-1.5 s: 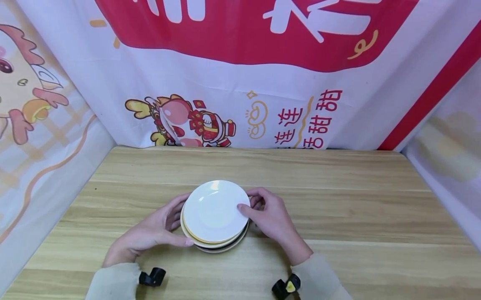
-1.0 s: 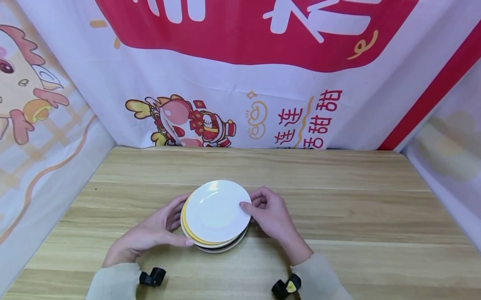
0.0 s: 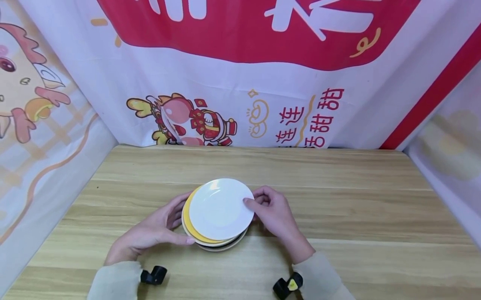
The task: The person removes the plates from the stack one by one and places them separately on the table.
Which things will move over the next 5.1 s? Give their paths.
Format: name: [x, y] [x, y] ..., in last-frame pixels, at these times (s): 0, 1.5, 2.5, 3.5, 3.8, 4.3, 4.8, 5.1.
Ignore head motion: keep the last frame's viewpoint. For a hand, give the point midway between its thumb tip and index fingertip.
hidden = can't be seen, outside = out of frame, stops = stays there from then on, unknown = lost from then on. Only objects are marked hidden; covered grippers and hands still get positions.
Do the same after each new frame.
white plate: [222, 208] [227, 208] [229, 207] [228, 207] [230, 206] [248, 192] [265, 183] [275, 179]
right hand: [243, 198] [249, 195] [251, 196] [250, 194] [253, 193] [271, 183] [287, 179] [297, 177]

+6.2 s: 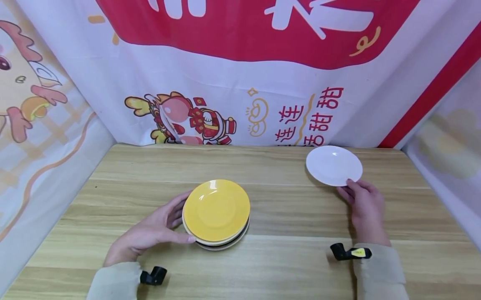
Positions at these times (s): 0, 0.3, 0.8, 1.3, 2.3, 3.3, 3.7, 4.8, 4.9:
white plate: [334, 166] [349, 166] [365, 169] [373, 170] stops
right hand: [345, 177] [357, 179] [370, 181] [377, 183] [379, 190] [357, 178] [341, 176] [259, 192] [256, 194]

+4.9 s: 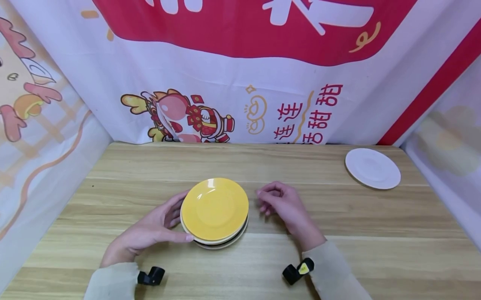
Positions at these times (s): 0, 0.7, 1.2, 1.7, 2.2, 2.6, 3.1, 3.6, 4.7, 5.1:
right hand: [254, 192] [241, 199] stops

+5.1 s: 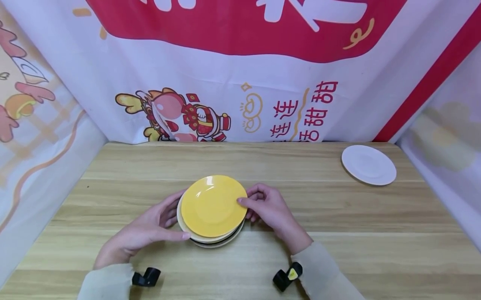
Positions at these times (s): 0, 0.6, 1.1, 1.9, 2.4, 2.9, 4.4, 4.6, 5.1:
yellow plate: [214, 206] [217, 204] [221, 202] [223, 200] [227, 196] [231, 193] [281, 164] [289, 164] [305, 161]
right hand: [237, 197] [240, 195] [242, 193] [246, 189] [249, 187] [253, 184] [297, 170] [304, 170] [319, 170]

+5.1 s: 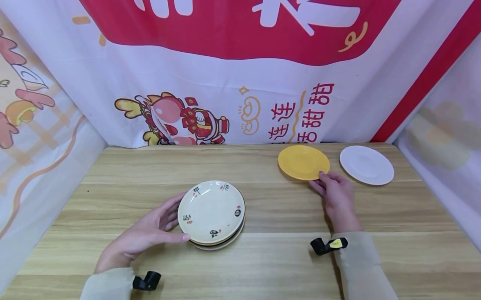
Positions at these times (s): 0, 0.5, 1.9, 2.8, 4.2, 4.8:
right hand: [317, 171] [321, 172] [321, 175] [324, 170] [242, 194] [235, 201]

